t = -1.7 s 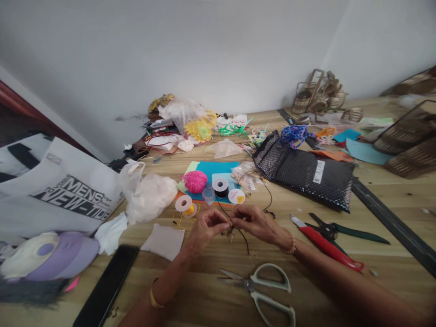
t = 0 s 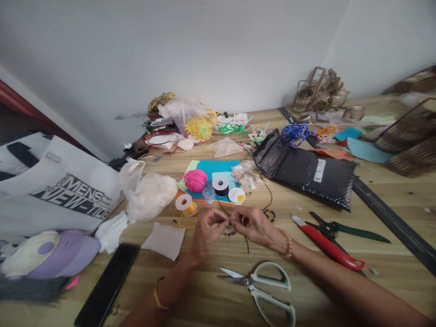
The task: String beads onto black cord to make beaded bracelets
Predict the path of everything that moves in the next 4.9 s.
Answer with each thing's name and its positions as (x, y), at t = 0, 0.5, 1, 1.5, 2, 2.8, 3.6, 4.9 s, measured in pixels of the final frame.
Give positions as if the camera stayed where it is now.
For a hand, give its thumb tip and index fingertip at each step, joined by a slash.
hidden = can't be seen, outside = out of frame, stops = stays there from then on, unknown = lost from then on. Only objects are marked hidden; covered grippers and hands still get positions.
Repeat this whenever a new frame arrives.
left hand: (230, 222)/(227, 222) (231, 222)/(227, 221) (231, 221)/(229, 223) (231, 223)/(225, 220) (231, 221)/(227, 221) (226, 216)/(219, 217) (224, 214)/(217, 215) (241, 225)/(237, 226)
right hand: (232, 223)/(233, 228) (231, 222)/(231, 224) (229, 223)/(229, 224) (235, 212)/(236, 208) (228, 222)/(229, 225) (232, 222)/(234, 222) (234, 222)/(236, 223) (238, 220)/(242, 219)

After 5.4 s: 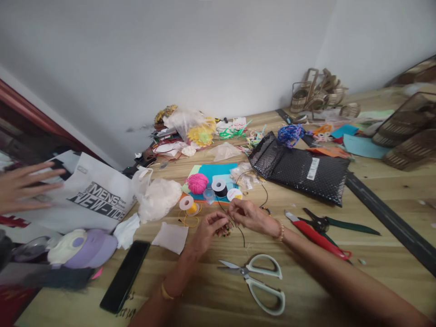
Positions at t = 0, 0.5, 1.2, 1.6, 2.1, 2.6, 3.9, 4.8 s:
left hand: (230, 221)/(228, 222) (231, 221)/(229, 224) (223, 219)/(221, 222) (223, 218)/(221, 221) (222, 213)/(220, 218) (225, 215)/(222, 222) (228, 218)/(225, 220) (231, 224)/(229, 226)
right hand: (232, 215)/(231, 216) (228, 214)/(229, 213) (232, 207)/(227, 202) (225, 217)/(228, 222) (225, 218)/(227, 223) (227, 218)/(227, 219) (225, 216)/(229, 223) (228, 219)/(231, 224)

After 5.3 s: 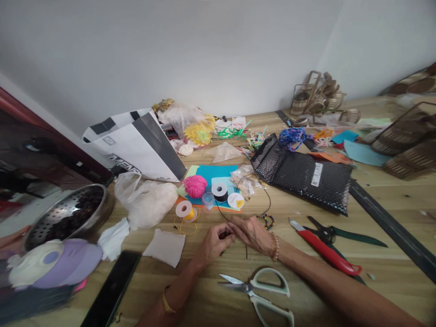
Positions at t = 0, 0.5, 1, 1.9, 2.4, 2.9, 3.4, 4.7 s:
multicolored beaded bracelet on yellow cord: (224, 236) (225, 247) (225, 247) (223, 240) stops
left hand: (237, 237)/(235, 240) (235, 233)/(234, 237) (235, 234)/(234, 239) (228, 223)/(226, 229) (229, 224)/(226, 232) (229, 229)/(231, 235) (228, 226)/(227, 234) (232, 232)/(229, 230)

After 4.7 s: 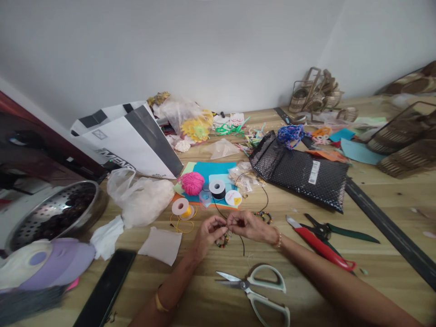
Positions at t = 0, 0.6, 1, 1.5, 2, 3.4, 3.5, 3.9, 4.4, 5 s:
left hand: (230, 229)/(226, 228) (228, 229)/(224, 232) (227, 231)/(224, 234) (227, 232)/(225, 236) (220, 217)/(229, 227) (229, 229)/(231, 229) (229, 228)/(230, 230) (229, 228)/(227, 234) (229, 229)/(227, 234) (235, 235)/(232, 240)
right hand: (227, 229)/(230, 231) (227, 227)/(228, 232) (226, 227)/(228, 234) (225, 228)/(228, 234) (228, 219)/(229, 225) (227, 222)/(230, 224) (228, 222)/(230, 225) (227, 223)/(229, 227) (227, 222)/(229, 227) (228, 219)/(231, 224)

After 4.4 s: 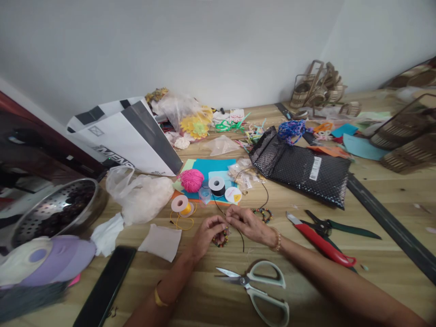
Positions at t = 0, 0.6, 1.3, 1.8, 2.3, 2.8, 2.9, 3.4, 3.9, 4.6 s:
multicolored beaded bracelet on yellow cord: (219, 237) (224, 242) (221, 232) (221, 229) (220, 228) (224, 227) (224, 232) (226, 226) stops
left hand: (228, 226)/(226, 231) (234, 232)/(231, 236) (225, 219)/(226, 224) (221, 217)/(220, 225) (217, 215)/(216, 222) (222, 217)/(222, 222) (223, 218)/(223, 223) (226, 214)/(225, 219) (224, 212)/(223, 218) (230, 218)/(231, 215)

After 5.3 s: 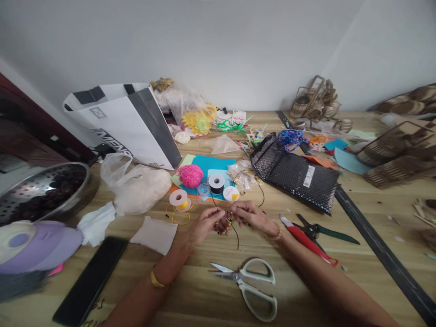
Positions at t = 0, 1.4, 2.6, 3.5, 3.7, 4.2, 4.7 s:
multicolored beaded bracelet on yellow cord: (223, 224) (218, 234) (218, 228) (217, 229) (218, 230) (216, 224) (218, 224)
left hand: (226, 213)/(228, 218) (230, 226)/(227, 225) (228, 218)/(224, 222) (226, 215)/(223, 220) (228, 219)/(225, 221) (224, 211)/(221, 216) (226, 212)/(224, 219)
right hand: (231, 209)/(235, 220) (227, 218)/(232, 230) (226, 215)/(231, 225) (225, 218)/(227, 225) (226, 218)/(228, 224) (238, 201)/(239, 206) (243, 198)/(239, 195)

